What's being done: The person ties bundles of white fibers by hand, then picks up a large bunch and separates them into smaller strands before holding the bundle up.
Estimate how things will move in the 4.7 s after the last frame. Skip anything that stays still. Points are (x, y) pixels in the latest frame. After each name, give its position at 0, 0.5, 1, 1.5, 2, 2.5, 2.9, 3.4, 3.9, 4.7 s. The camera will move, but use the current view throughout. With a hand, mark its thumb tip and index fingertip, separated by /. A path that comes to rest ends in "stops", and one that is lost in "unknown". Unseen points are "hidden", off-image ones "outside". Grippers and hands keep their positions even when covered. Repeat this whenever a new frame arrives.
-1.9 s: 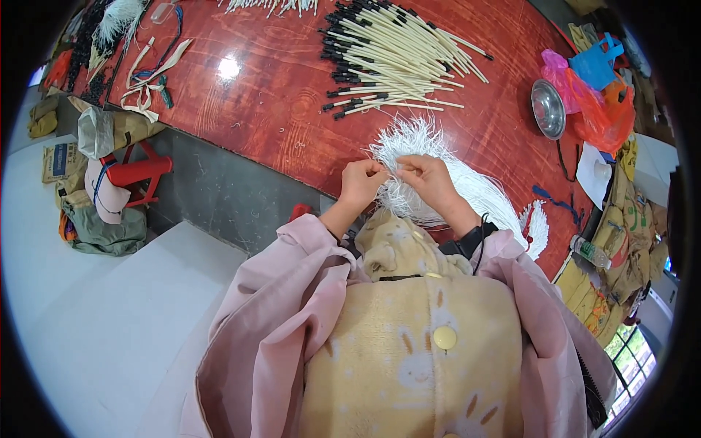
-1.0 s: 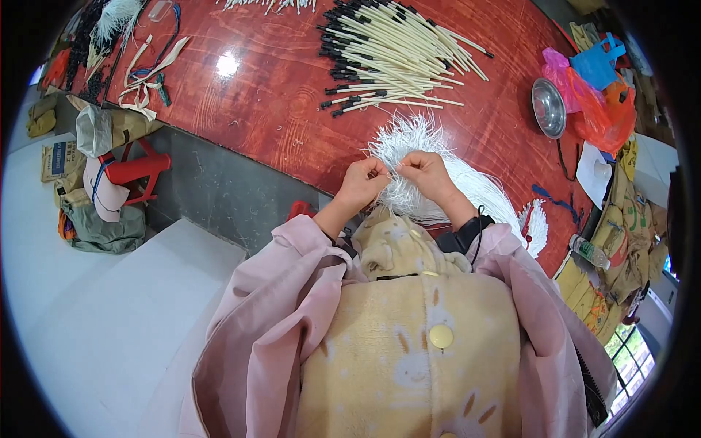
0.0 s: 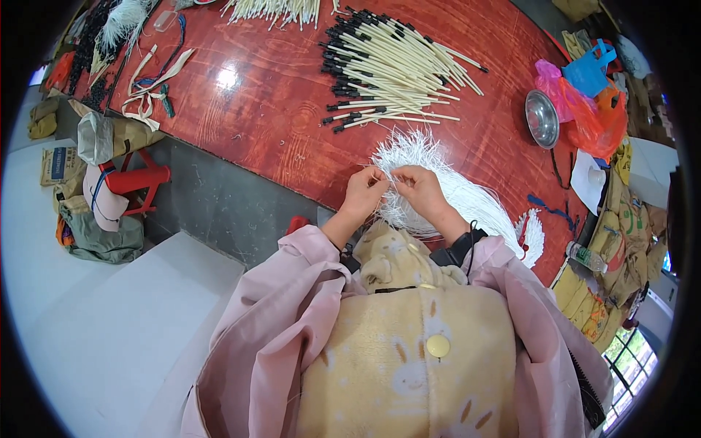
left hand: (389, 182)/(386, 183) (388, 178)/(387, 180) (389, 185)/(390, 188) (379, 175)/(374, 171) (382, 171)/(383, 167) (385, 174)/(387, 172) (387, 170)/(387, 170) (385, 169)/(385, 170) (386, 180)/(384, 185) (383, 171)/(381, 171)
right hand: (397, 185)/(397, 176) (396, 181)/(398, 180) (396, 187)/(400, 187) (400, 179)/(407, 183) (394, 180)/(395, 173) (390, 178)/(395, 179) (391, 178)/(397, 182) (389, 175)/(397, 181) (389, 178)/(393, 183) (392, 172)/(395, 179)

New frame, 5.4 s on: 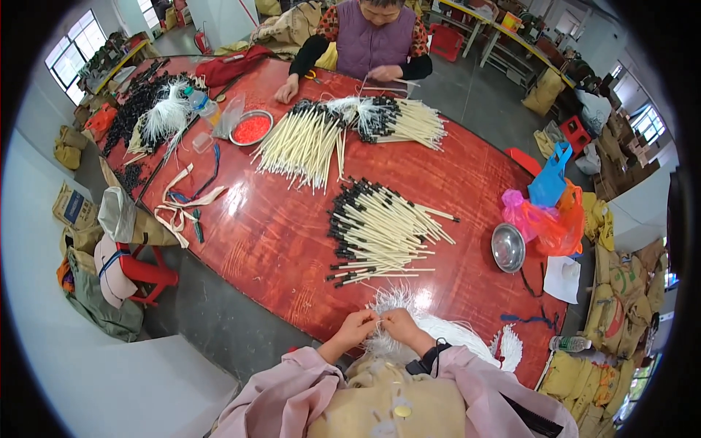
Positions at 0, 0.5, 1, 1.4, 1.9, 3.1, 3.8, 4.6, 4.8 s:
left hand: (378, 321)/(377, 324) (350, 305)/(347, 301) (362, 305)/(358, 302) (358, 306)/(356, 302) (367, 320)/(367, 316) (374, 320)/(373, 320) (374, 322)/(373, 322) (366, 320)/(364, 318) (364, 304)/(364, 298)

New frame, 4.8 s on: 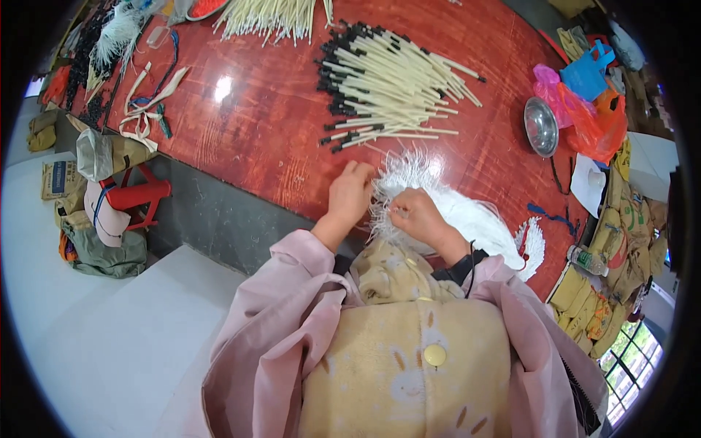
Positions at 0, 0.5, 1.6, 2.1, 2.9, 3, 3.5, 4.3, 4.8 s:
bundle of white fibers with red tie: (453, 212) (473, 231) (461, 217) stops
left hand: (369, 183)/(369, 176) (378, 186)/(379, 180) (390, 197)/(389, 191) (385, 193)/(383, 182) (388, 193)/(385, 182) (388, 193)/(386, 182) (387, 196)/(385, 186) (393, 200)/(386, 184) (389, 205)/(384, 186)
right hand: (393, 214)/(397, 213) (402, 194)/(407, 195) (398, 193)/(401, 195) (397, 194)/(399, 195) (395, 198)/(400, 200) (396, 197)/(400, 199) (400, 194)/(403, 196) (398, 201)/(398, 197) (395, 201)/(398, 199)

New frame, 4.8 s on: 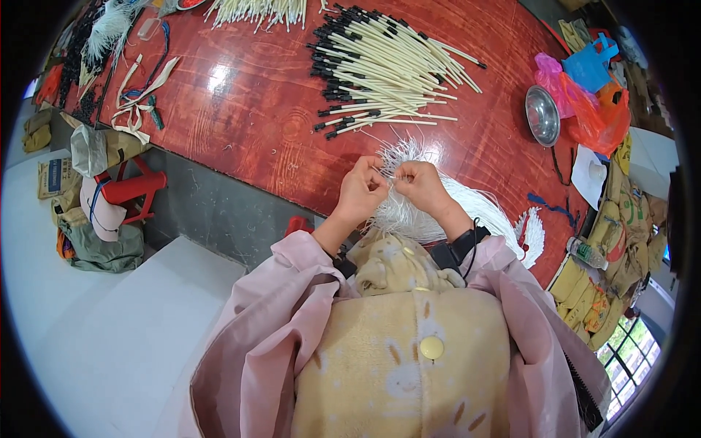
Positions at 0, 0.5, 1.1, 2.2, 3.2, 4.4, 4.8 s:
bundle of white fibers with red tie: (460, 200) (458, 202) (461, 204) (471, 219) (474, 206) (587, 355) (581, 397)
left hand: (388, 186)/(382, 167) (364, 173)/(362, 161) (370, 180)/(371, 174) (337, 157)/(331, 157) (498, 249)/(501, 233) (452, 178)/(456, 173) (441, 188)/(444, 187)
right hand: (393, 182)/(397, 181) (394, 186)/(397, 184) (399, 186)/(402, 182) (422, 189)/(423, 183) (502, 275)/(490, 270) (604, 340)/(604, 335) (605, 369)/(605, 369)

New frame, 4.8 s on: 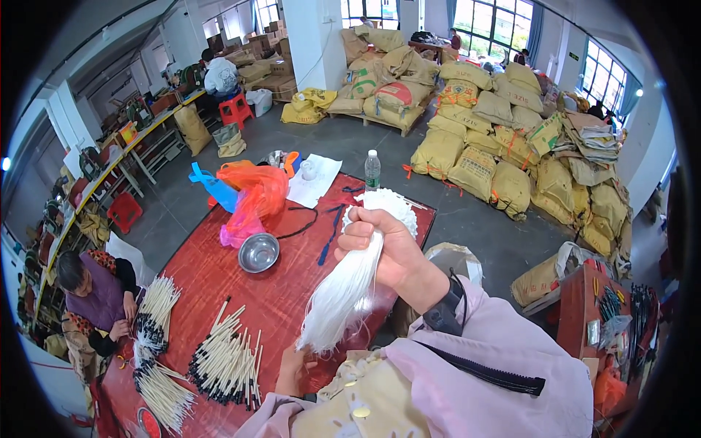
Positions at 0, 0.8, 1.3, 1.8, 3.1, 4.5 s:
bundle of white fibers with red tie: (353, 277) (220, 401) (353, 255) (366, 255) (259, 435) (283, 413)
left hand: (307, 346)/(309, 342) outside (303, 306)/(303, 291) (274, 286)/(283, 269) outside/(264, 437) outside/(269, 433)
right hand: (364, 210)/(361, 215) (193, 328)/(191, 338) (316, 241)/(318, 254) (359, 237)/(372, 257) (226, 373)/(229, 383) (262, 328)/(269, 338)

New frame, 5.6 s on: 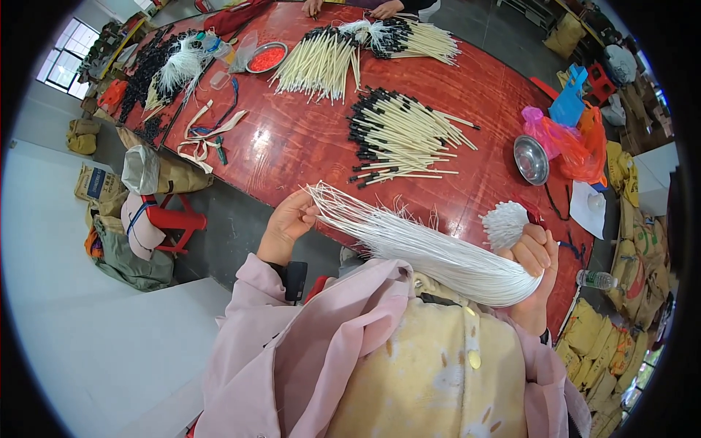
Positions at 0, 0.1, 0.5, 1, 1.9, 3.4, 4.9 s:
left hand: (311, 190)/(318, 186) (312, 189)/(318, 186) (307, 184)/(311, 182) (310, 178)/(313, 179) (316, 192)/(316, 190) (315, 203)/(321, 200) (343, 220)/(353, 222)
right hand: (550, 228)/(547, 244) (550, 228)/(547, 244) (548, 232)/(545, 246) (540, 234)/(536, 248) (542, 238)/(539, 253) (542, 241)/(538, 254) (531, 244)/(527, 257)

